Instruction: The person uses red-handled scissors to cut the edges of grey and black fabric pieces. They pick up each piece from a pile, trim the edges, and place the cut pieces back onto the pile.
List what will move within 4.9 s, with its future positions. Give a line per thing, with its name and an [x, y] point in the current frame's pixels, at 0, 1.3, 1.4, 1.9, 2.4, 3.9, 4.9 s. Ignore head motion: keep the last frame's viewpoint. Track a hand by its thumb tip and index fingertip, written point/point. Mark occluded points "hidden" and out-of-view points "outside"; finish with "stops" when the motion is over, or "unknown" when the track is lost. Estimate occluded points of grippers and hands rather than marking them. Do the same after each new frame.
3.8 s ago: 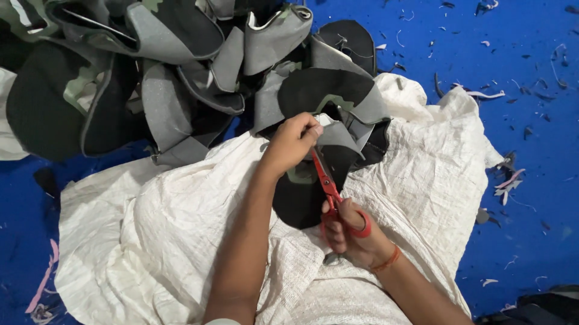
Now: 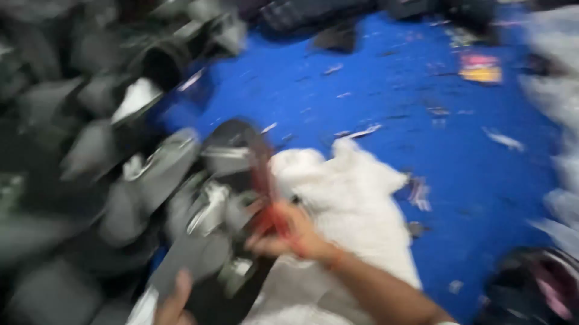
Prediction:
red-handled scissors: [268, 206] [251, 271] [257, 254] [297, 210] [303, 219] [268, 197] [258, 248]
grey and black fabric shoe upper: hidden [195, 270] [191, 272] [230, 249] [225, 255] [247, 271] [242, 264]
right hand: [258, 253]/[249, 219] [292, 279]/[257, 306] [290, 281]/[264, 290] [261, 243]/[269, 209] [262, 228]/[269, 222] [255, 219]/[259, 194] [263, 271]/[250, 259]

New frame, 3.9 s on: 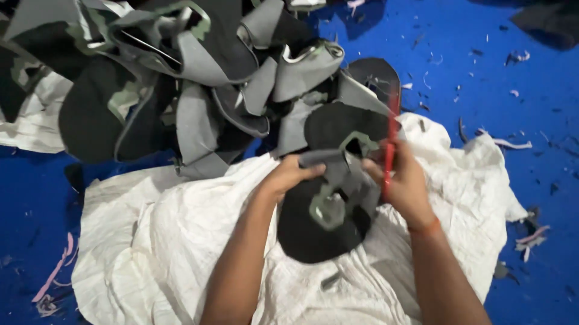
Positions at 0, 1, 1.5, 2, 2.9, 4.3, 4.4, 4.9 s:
red-handled scissors: [391, 152] [363, 192] [349, 209] [361, 202] [368, 227] stops
grey and black fabric shoe upper: [327, 204] [325, 196] [326, 194] [324, 193] [349, 164] [342, 168] [344, 170] [344, 165]
left hand: [321, 165]/[322, 158] [320, 160]/[321, 158] [312, 147]/[313, 155] [301, 141]/[301, 145] [340, 181]/[345, 167] [328, 188]/[334, 171] [332, 189]/[336, 167] [337, 198]/[336, 178]
right hand: [365, 165]/[382, 143] [361, 216]/[346, 197] [387, 215]/[343, 236] [374, 223]/[355, 228] [370, 257]/[350, 223] [354, 257]/[354, 245] stops

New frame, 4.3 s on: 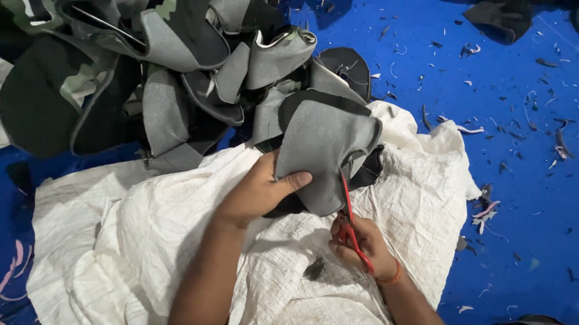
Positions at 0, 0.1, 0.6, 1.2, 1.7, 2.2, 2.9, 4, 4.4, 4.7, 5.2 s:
red-handled scissors: [350, 217] [350, 215] [350, 219] [345, 222] [350, 219] [348, 216] [348, 218] [339, 227] [331, 218] [337, 219] [332, 223]
grey and black fabric shoe upper: [324, 158] [326, 160] [327, 155] [325, 160] [332, 165] [328, 164] [330, 154] [320, 139] [297, 134] [321, 139] [317, 138]
left hand: [311, 179]/[316, 161] [315, 180]/[317, 157] [321, 189]/[319, 169] [317, 191]/[316, 163] [324, 195]/[324, 163] [320, 193]/[320, 157] [318, 184]/[318, 156] [308, 178]/[304, 158] [292, 173]/[284, 138] [309, 180]/[303, 145] [305, 178]/[296, 144]
right hand: [336, 246]/[336, 235] [336, 247]/[337, 237] [334, 245]/[335, 235] [335, 260]/[327, 236] [351, 260]/[328, 228] [335, 253]/[338, 242] [334, 250]/[334, 238] [324, 249]/[330, 241] [318, 258]/[322, 245] [329, 264]/[325, 247] [318, 267]/[328, 254]

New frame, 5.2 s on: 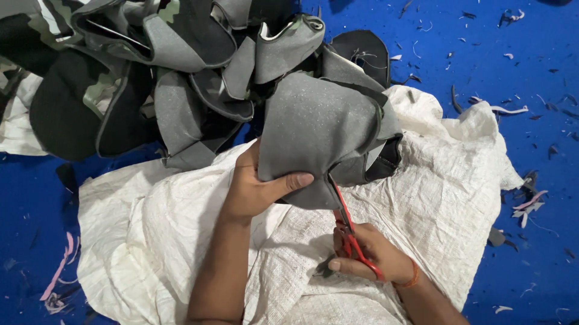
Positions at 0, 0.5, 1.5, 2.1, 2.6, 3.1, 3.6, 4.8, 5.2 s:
red-handled scissors: [345, 222] [344, 217] [352, 220] [358, 210] [475, 167] [452, 194] [363, 262] [367, 244] [369, 224]
grey and black fabric shoe upper: [318, 137] [316, 131] [326, 139] [305, 133] [350, 145] [340, 176] [315, 172] [295, 154] [296, 150]
left hand: [307, 178]/[298, 144] [316, 167]/[305, 145] [334, 182]/[327, 160] [316, 172]/[306, 140] [329, 201]/[332, 186] [324, 185]/[329, 154] [296, 201]/[316, 156] [294, 199]/[299, 160] [296, 199]/[301, 165]
right hand: [331, 266]/[341, 253] [326, 246]/[339, 242] [333, 244]/[343, 238] [332, 246]/[334, 225] [405, 195]/[426, 156] [380, 209]/[406, 182] [413, 308]/[337, 284] [420, 284]/[358, 278] [387, 261]/[359, 255]

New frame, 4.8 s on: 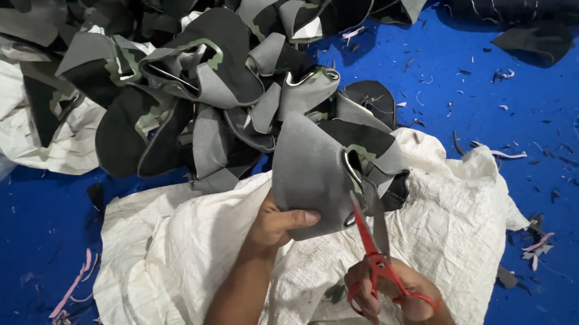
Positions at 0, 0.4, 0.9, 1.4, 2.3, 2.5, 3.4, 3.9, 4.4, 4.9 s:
red-handled scissors: [378, 263] [380, 248] [392, 189] [452, 205] [354, 237] [356, 235] [354, 232] [354, 216] [419, 202] [478, 212]
grey and black fabric shoe upper: [315, 179] [316, 176] [333, 186] [366, 189] [293, 136] [300, 136] [286, 136] [273, 131] [248, 142] [393, 145]
left hand: [312, 219]/[318, 184] [314, 220]/[319, 189] [303, 226]/[312, 181] [329, 248]/[350, 212] [314, 198]/[306, 167] [320, 204]/[315, 173] [320, 198]/[316, 178] [297, 190]/[293, 171] [276, 182]/[288, 179] [369, 116]/[367, 85]
right hand: [428, 298]/[370, 297] [398, 282]/[372, 280] [390, 227]/[376, 196] [392, 234]/[428, 184] [370, 282]/[330, 247] [360, 279]/[331, 247] [340, 268]/[337, 244] [348, 258]/[349, 245] [384, 219]/[390, 196] [433, 215]/[457, 192]

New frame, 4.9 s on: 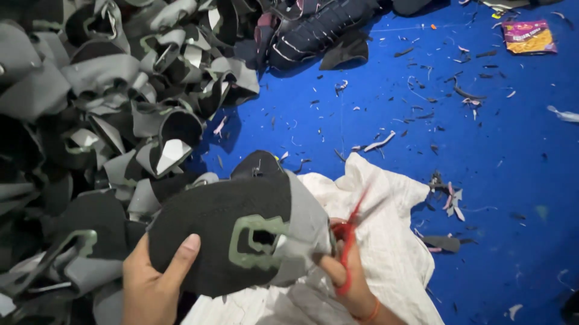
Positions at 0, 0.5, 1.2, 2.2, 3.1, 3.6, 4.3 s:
red-handled scissors: [349, 230] [387, 223] [348, 216] [321, 222] [315, 230] [314, 228] [320, 230]
grey and black fabric shoe upper: [253, 238] [253, 238] [261, 242] [255, 275] [256, 274] [258, 278] [236, 315]
left hand: [186, 237]/[181, 211] outside [273, 262]/[283, 242] [232, 260]/[233, 260] [251, 270]/[246, 273] [203, 259]/[201, 260] [247, 291]/[245, 297]
right hand: [320, 256]/[327, 224] [348, 236]/[361, 214] [324, 234]/[330, 217] [301, 261]/[297, 230] [290, 265]/[291, 235] [294, 265]/[292, 235] [294, 266]/[304, 232]

